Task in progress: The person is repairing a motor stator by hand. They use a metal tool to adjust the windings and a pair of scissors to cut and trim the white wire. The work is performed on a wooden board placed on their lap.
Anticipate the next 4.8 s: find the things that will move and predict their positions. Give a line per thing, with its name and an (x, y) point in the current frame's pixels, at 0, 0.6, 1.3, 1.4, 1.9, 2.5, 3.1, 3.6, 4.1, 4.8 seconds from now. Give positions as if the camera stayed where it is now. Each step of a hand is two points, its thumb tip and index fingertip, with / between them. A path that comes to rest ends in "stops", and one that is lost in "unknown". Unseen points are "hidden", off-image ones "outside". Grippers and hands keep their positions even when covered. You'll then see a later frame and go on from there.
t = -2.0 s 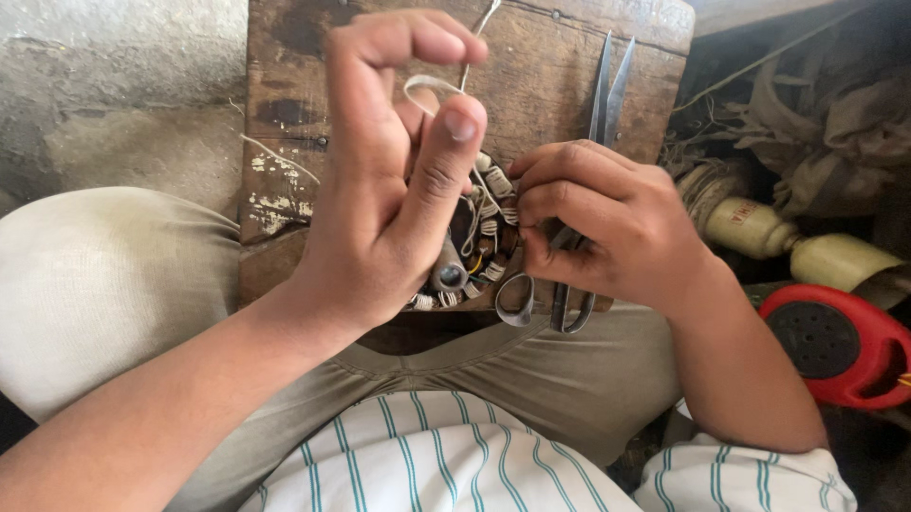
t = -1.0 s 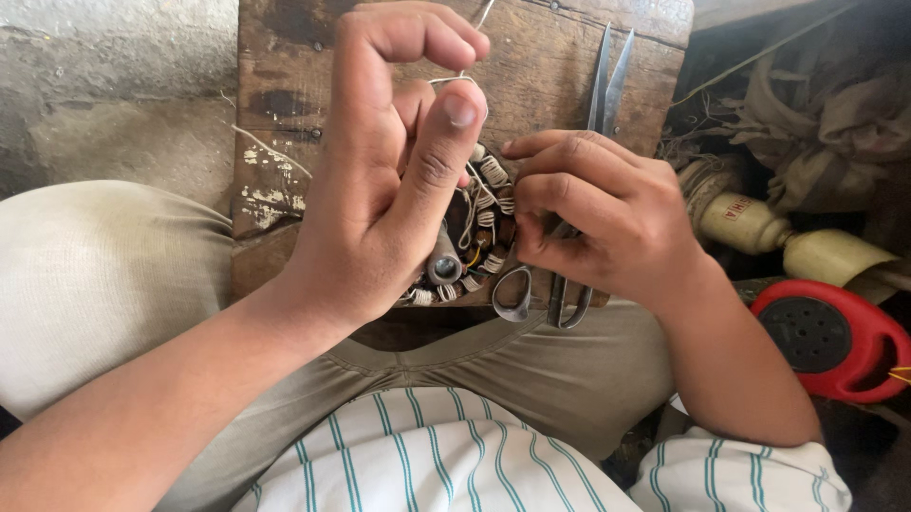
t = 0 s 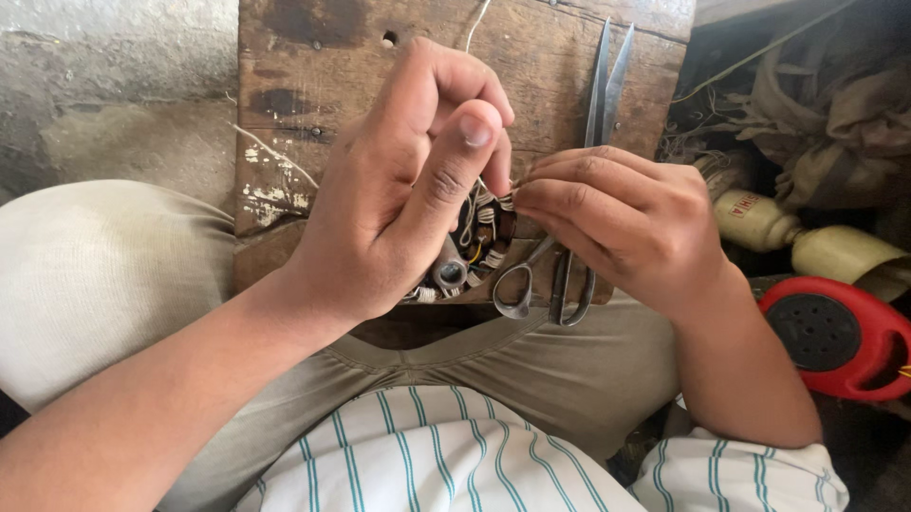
round motor stator with shaft: (434, 225) (450, 236) (441, 227) (440, 228) (442, 231) (441, 234) (445, 237) (443, 236) (446, 237) (449, 246)
white binding string: (470, 43) (482, 41) (482, 42) (478, 41) (479, 47) (477, 51) (485, 59) stops
left hand: (474, 132)/(489, 133) (506, 137)/(517, 142) (474, 113)/(503, 134) (477, 118)/(502, 140) (477, 127)/(499, 145) (493, 145)/(518, 147) (486, 150)/(506, 155) (477, 133)/(502, 150) (492, 159)/(511, 162) (485, 149)/(509, 156)
right hand: (521, 210)/(529, 191) (564, 186)/(577, 183) (524, 216)/(535, 199) (524, 211)/(534, 193) (520, 201)/(525, 183) (517, 204)/(527, 187) (527, 215)/(537, 202) (529, 208)/(533, 196) (523, 212)/(521, 198) (542, 208)/(547, 199)

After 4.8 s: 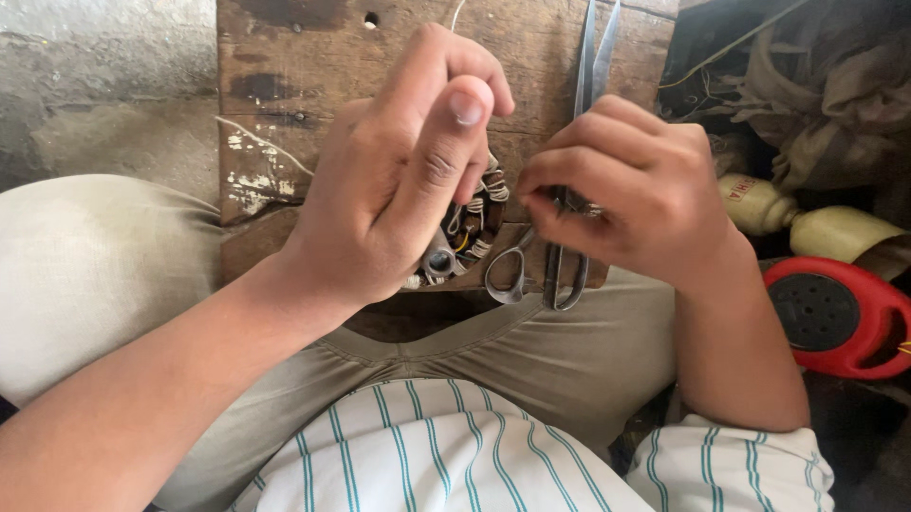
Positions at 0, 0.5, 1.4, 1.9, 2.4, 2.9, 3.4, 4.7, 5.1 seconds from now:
large metal scissors: (569, 191) (569, 191) (563, 169) (582, 201) (603, 231) (602, 235) (590, 241) (530, 225) (531, 229)
white binding string: (454, 26) (457, 23) (439, 82) stops
left hand: (455, 107)/(488, 126) (431, 93)/(472, 121) (504, 187)/(481, 131) (481, 184)/(468, 151) (471, 185)/(461, 154) (469, 181)/(456, 151) (471, 180)/(455, 153) (438, 166)/(437, 140) (438, 169)/(438, 139)
right hand: (530, 187)/(534, 176) (512, 182)/(516, 164) (532, 139)/(580, 73) (570, 177)/(564, 173) (560, 221)/(560, 223) (547, 226)/(562, 225) (543, 232)/(558, 231) (509, 212)/(501, 224) (512, 211)/(511, 221)

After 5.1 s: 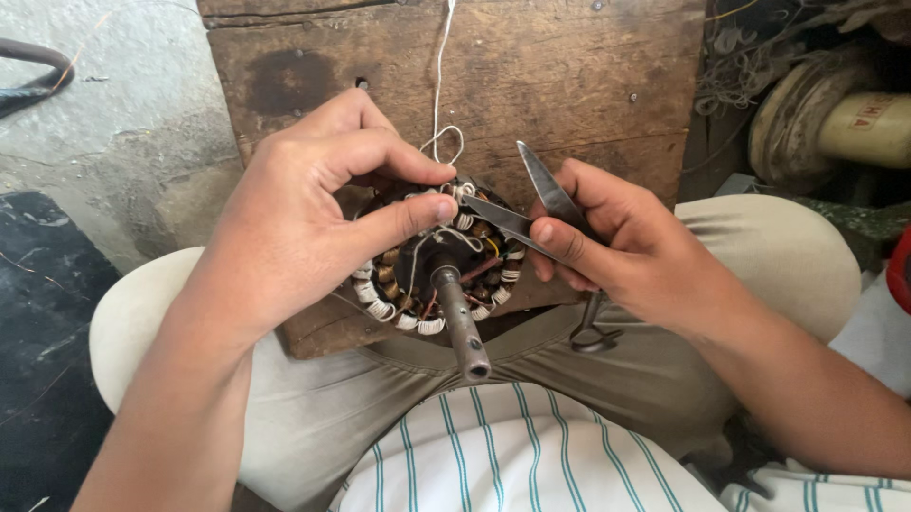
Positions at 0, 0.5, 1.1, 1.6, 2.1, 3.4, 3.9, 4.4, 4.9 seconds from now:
large metal scissors: (571, 239) (571, 241) (572, 235) (568, 235) (586, 225) (584, 213) (589, 217) (614, 214) (615, 217)
left hand: (446, 212)/(442, 181) (453, 211)/(448, 176) (449, 207)/(444, 169) (450, 204)/(448, 168) (450, 213)/(449, 176) (450, 216)/(441, 173) (441, 220)/(439, 174) (444, 223)/(442, 178) (462, 224)/(449, 178)
right hand: (539, 231)/(543, 238) (539, 231)/(544, 239) (538, 230)/(540, 237) (544, 223)/(545, 234) (553, 233)/(563, 241) (533, 212)/(540, 224) (538, 219)/(552, 223) (562, 223)/(577, 232) (559, 227)/(586, 225)

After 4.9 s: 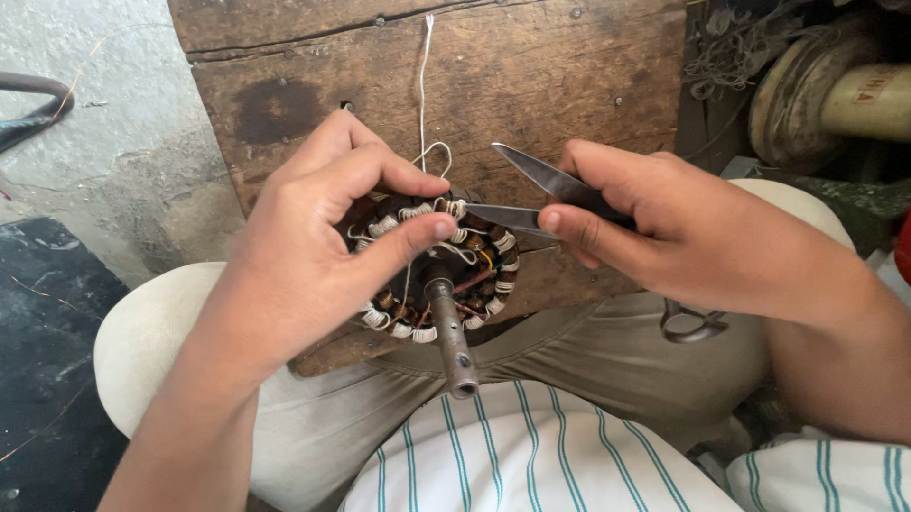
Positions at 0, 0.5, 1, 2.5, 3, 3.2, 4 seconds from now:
large metal scissors: (609, 218) (607, 215) (606, 218) (589, 250) (592, 244) (591, 243) (567, 221)
left hand: (453, 235)/(438, 190) (445, 225)/(422, 201) (441, 222)/(427, 202) (446, 219)/(422, 206) (441, 217)/(421, 204) (441, 218)/(420, 206) (446, 224)/(422, 201)
right hand: (553, 231)/(580, 227) (545, 236)/(583, 221) (534, 243)/(577, 226) (536, 256)/(581, 237) (536, 250)/(576, 240) (534, 251)/(572, 239) (521, 216)/(526, 229)

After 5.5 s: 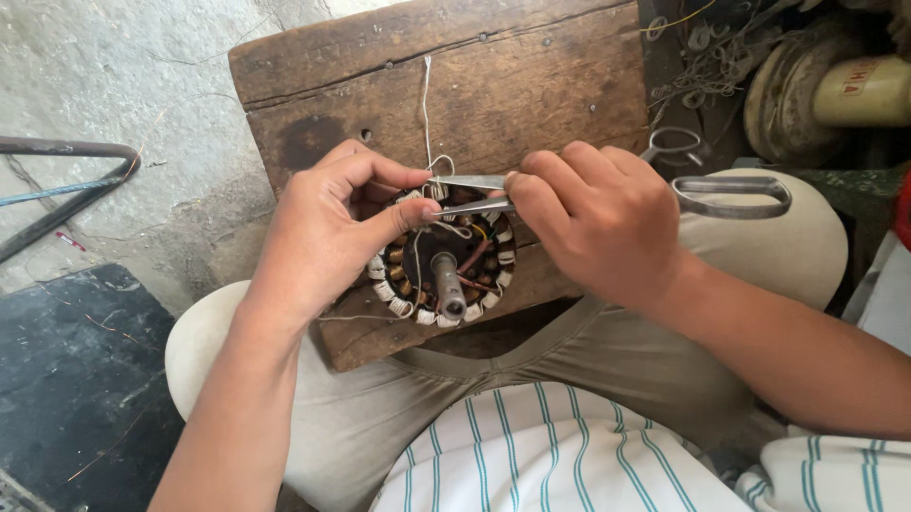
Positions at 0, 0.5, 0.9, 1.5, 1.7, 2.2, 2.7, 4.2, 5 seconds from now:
round motor stator with shaft: (441, 256) (446, 255) (446, 253) (447, 249) (449, 252) (438, 251) (438, 253) (467, 240) (451, 246)
large metal scissors: (569, 189) (563, 185) (593, 184) (755, 143) (727, 162) (612, 182) (573, 186) stops
white binding string: (428, 149) (428, 149) (428, 149) (428, 149) (428, 149) (428, 149) (425, 155) (547, 86) (555, 110)
left hand: (433, 207)/(424, 186) (433, 210)/(421, 190) (425, 197)/(429, 176) (442, 223)/(428, 215) (441, 220)/(423, 215) (388, 205)/(365, 179) (398, 199)/(383, 209) unknown
right hand: (521, 198)/(521, 183) (498, 185)/(517, 179) (537, 193)/(557, 174) (738, 78)/(687, 84) (761, 66)/(690, 93) (584, 104)/(582, 92) (529, 144)/(567, 97) (526, 300)/(496, 227) (523, 219)/(501, 179)

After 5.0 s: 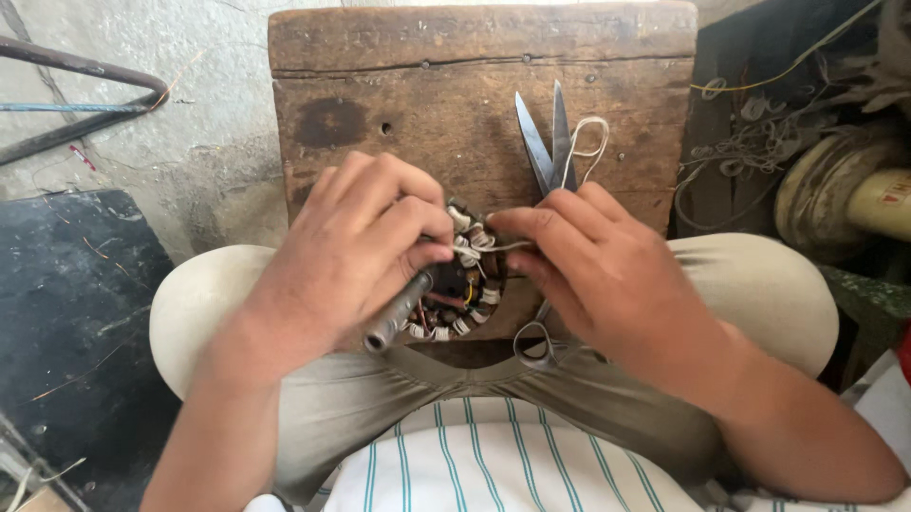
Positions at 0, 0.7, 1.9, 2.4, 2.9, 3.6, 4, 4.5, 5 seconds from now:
white binding string: (569, 159) (592, 115) (591, 220) (534, 201) (513, 199) (525, 241) (544, 253) (548, 286) (504, 314)
left hand: (465, 247)/(449, 227) (412, 224)/(406, 219) outside unknown
right hand: (512, 260)/(498, 217) (710, 138)/(717, 125) (549, 257)/(553, 229) (539, 265)/(539, 241) (520, 253)/(509, 212) (516, 261)/(520, 225) (550, 268)/(545, 239) (531, 307)/(560, 273) (521, 346)/(496, 299)

